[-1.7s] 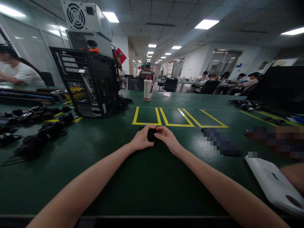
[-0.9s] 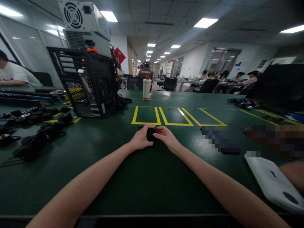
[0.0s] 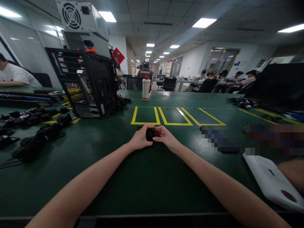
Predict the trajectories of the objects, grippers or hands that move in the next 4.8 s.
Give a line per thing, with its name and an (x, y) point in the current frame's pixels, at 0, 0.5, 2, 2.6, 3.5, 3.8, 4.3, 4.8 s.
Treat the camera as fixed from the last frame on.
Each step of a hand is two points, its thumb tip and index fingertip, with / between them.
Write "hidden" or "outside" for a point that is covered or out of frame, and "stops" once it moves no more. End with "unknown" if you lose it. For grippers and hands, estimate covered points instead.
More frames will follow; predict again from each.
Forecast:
black camera lens: (150, 134) (149, 134) (150, 134) (149, 133) (149, 133) (149, 133) (147, 131) (142, 128)
left hand: (152, 142)/(154, 127) (153, 142)/(154, 128) (153, 141)/(154, 127) (153, 141)/(154, 127) (153, 141)/(153, 127) (153, 140)/(153, 127) (151, 137)/(150, 124) (145, 132)/(146, 122)
right hand: (154, 139)/(155, 129) (154, 135)/(153, 128) (154, 133)/(154, 130) (155, 133)/(155, 129) (154, 136)/(156, 130) (155, 137)/(155, 129) (161, 131)/(162, 127) (153, 137)/(151, 132)

